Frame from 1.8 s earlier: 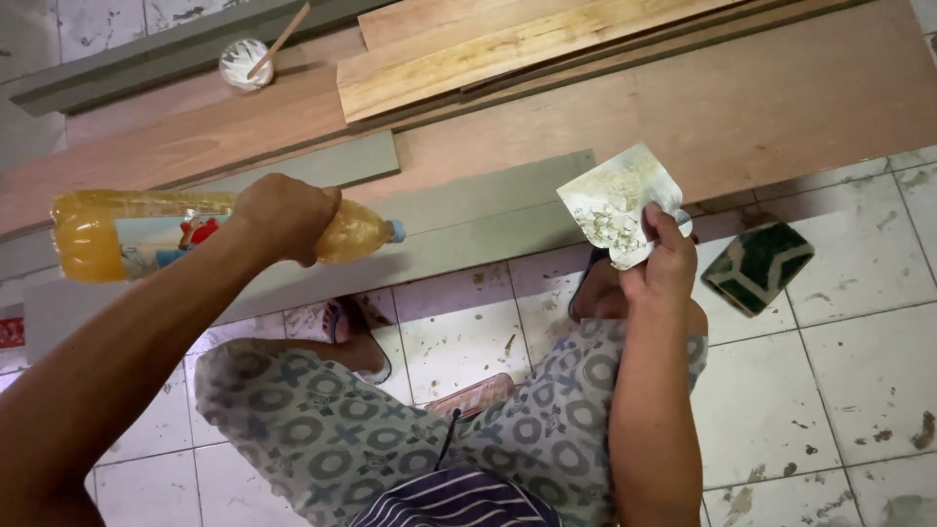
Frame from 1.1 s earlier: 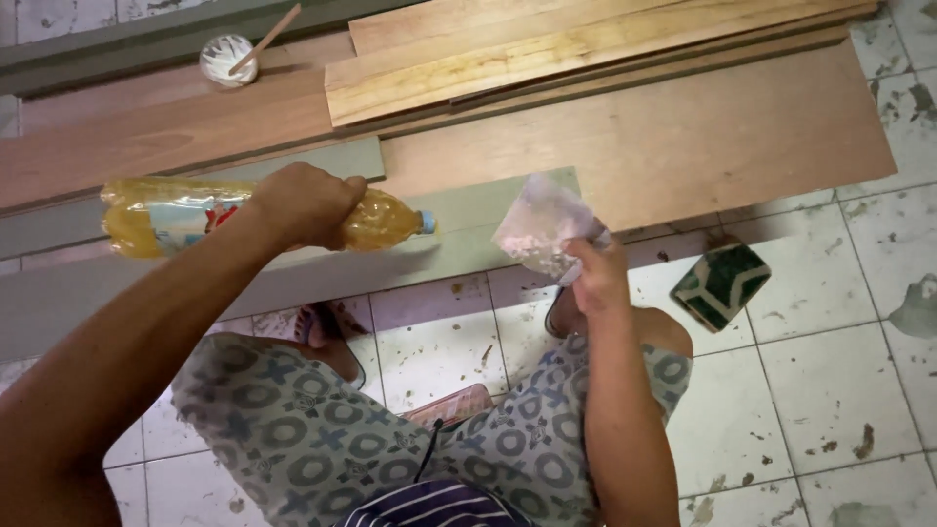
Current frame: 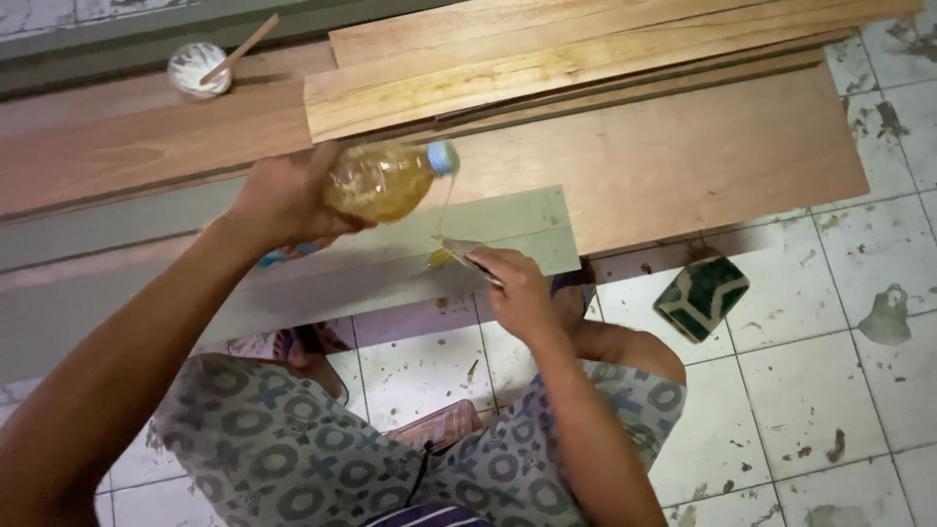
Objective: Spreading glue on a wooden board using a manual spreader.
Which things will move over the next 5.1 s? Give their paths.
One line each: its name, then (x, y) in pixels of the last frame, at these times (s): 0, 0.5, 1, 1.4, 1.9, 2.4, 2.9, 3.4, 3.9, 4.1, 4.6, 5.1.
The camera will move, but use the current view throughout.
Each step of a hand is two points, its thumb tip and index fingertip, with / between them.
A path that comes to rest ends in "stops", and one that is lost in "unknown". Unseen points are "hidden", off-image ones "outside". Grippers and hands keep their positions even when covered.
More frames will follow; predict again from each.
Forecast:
plastic bottle of yellow glue: (351, 190) (521, 93) (506, 94) (499, 79) stops
flat metal glue spreader: (471, 259) (493, 245) (517, 244) (517, 242) (499, 243) (527, 239) (551, 210) (554, 199) (563, 206) (554, 198) (549, 242) (563, 239)
left hand: (362, 232)/(343, 158) (536, 124)/(498, 71) (520, 148)/(468, 64) (387, 320)/(381, 228) (383, 316)/(388, 236) (386, 311)/(387, 234) (387, 313)/(388, 233) (385, 308)/(387, 231) (387, 310)/(386, 232) (387, 309)/(387, 231) (387, 303)/(381, 222) (389, 307)/(382, 224)
right hand: (496, 282)/(471, 256) (517, 276)/(495, 240) (542, 275)/(519, 236) (537, 274)/(522, 239) (512, 275)/(490, 245) (517, 277)/(507, 249) (550, 237)/(531, 213) (551, 227)/(537, 202) (565, 232)/(548, 209) (557, 222)/(540, 201) (573, 266)/(537, 244) (596, 278)/(550, 244)

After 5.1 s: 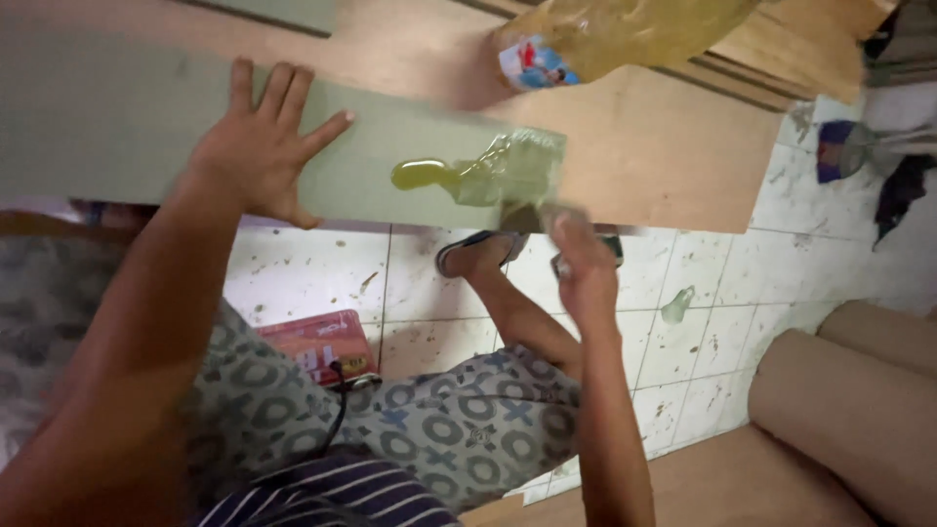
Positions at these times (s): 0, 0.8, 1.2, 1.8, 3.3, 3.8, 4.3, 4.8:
flat metal glue spreader: (561, 222) (561, 190) (555, 263) (539, 195) (530, 165) (523, 248) (497, 171) (492, 156)
right hand: (575, 274)/(548, 225) (579, 225)/(549, 185) (571, 283)/(545, 257) (528, 215)/(524, 186) (535, 205)/(517, 167) (537, 282)/(513, 244) (496, 201)/(482, 159) (483, 187)/(475, 146)

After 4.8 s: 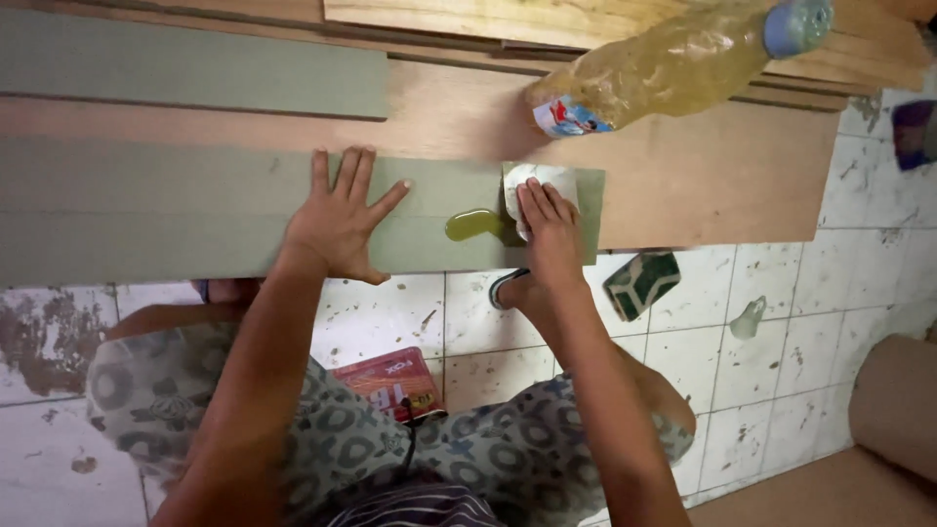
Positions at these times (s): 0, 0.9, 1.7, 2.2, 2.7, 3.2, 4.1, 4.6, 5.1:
flat metal glue spreader: (537, 195) (534, 262) (508, 226) (505, 215) (500, 225) (477, 299) (545, 251) (561, 251) (586, 245)
right hand: (531, 224)/(520, 187) (531, 286)/(522, 257) (507, 247)/(492, 216) (509, 236)/(492, 203) (510, 259)/(486, 224) (496, 335)/(464, 293) (558, 280)/(534, 251) (570, 288)/(547, 252) (587, 283)/(571, 245)

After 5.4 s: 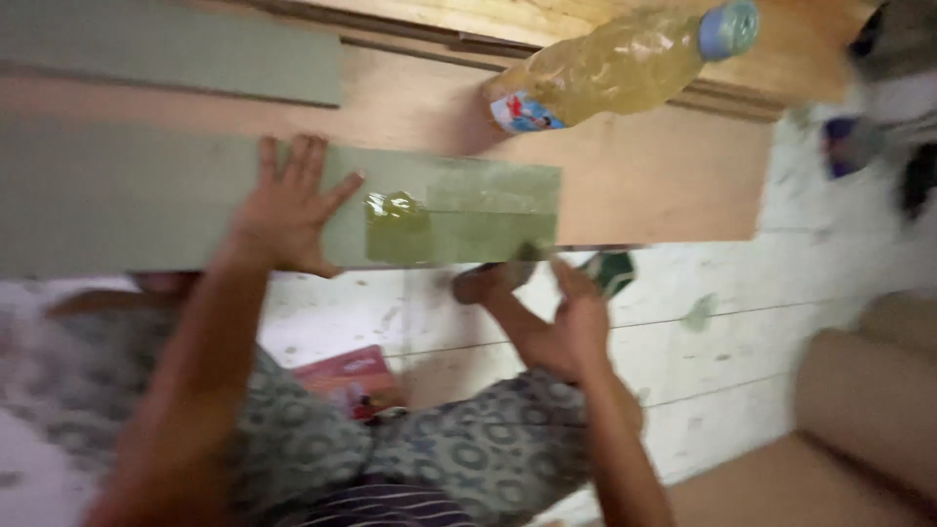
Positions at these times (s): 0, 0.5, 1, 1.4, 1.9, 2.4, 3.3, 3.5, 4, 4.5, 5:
flat metal glue spreader: (556, 263) (449, 254) (492, 285) (585, 265) (562, 257) (545, 251) (538, 296) (528, 298) (518, 222) (521, 213) (467, 215)
right hand: (561, 290)/(553, 260) (452, 295)/(457, 267) (488, 305)/(490, 286) (576, 266)/(574, 277) (554, 254)/(554, 272) (554, 282)/(534, 246) (547, 315)/(523, 285) (529, 323)/(516, 287) (521, 243)/(511, 217) (531, 237)/(524, 209) (463, 256)/(466, 233)

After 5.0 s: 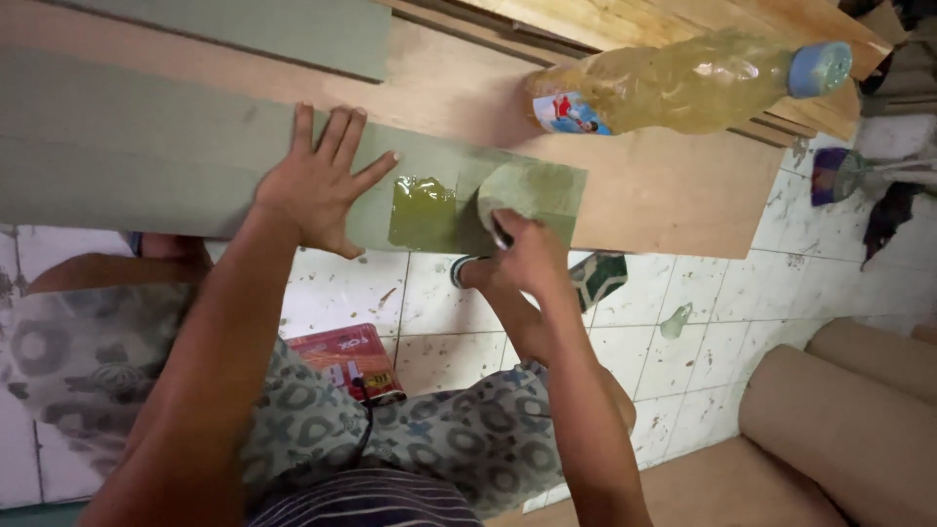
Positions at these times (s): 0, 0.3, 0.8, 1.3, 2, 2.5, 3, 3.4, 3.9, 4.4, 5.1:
flat metal glue spreader: (501, 208) (476, 262) (504, 193) (494, 173) (438, 286) (321, 252) (567, 256) (421, 271) (512, 245) (545, 249) (531, 204)
left hand: (363, 256)/(393, 155) (370, 261)/(397, 154) (368, 261)/(398, 152) (358, 255)/(391, 155) (354, 263)/(384, 153) (278, 254)/(273, 137) (268, 258)/(264, 137) (273, 262)/(267, 137) (264, 258)/(264, 138) (265, 259)/(262, 136) (256, 267)/(254, 135)
right hand: (492, 250)/(496, 226) (483, 288)/(475, 258) (477, 260)/(497, 185) (499, 213)/(485, 169) (474, 338)/(442, 277) (320, 288)/(306, 245) (552, 286)/(553, 257) (432, 310)/(422, 279) (464, 289)/(489, 242) (547, 292)/(529, 251) (544, 235)/(532, 203)

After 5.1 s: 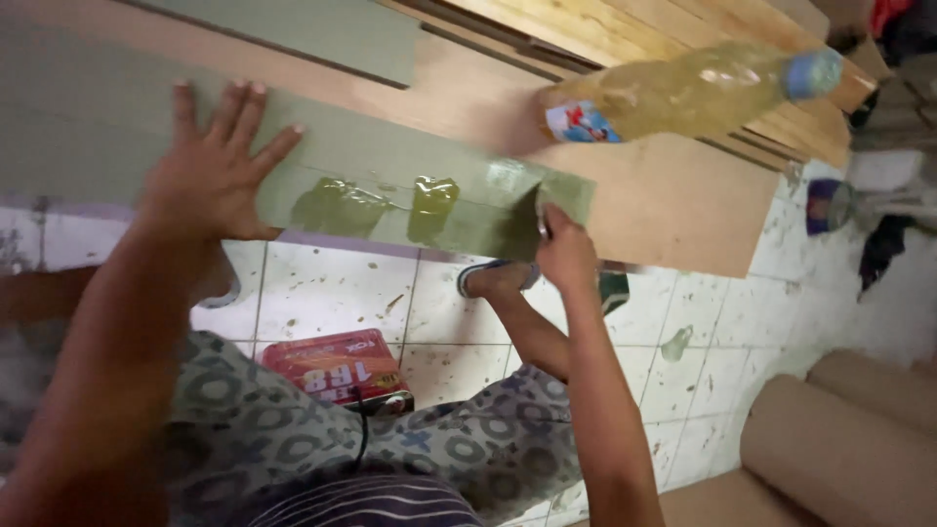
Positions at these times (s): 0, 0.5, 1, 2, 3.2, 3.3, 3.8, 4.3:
flat metal glue spreader: (543, 209) (436, 233) (478, 187) (499, 201) (436, 144) (398, 139) (420, 196) (416, 166)
left hand: (295, 245)/(301, 125) (289, 240)/(293, 125) (292, 239)/(297, 125) (289, 244)/(286, 126) (278, 233)/(295, 128) (279, 232)/(294, 129) (284, 237)/(300, 132) (296, 241)/(304, 128)
right hand: (555, 239)/(544, 209) (456, 275)/(429, 227) (476, 217)/(464, 177) (464, 251)/(485, 190) (424, 161)/(433, 167) (397, 156)/(404, 153) (436, 229)/(417, 192) (444, 200)/(417, 158)

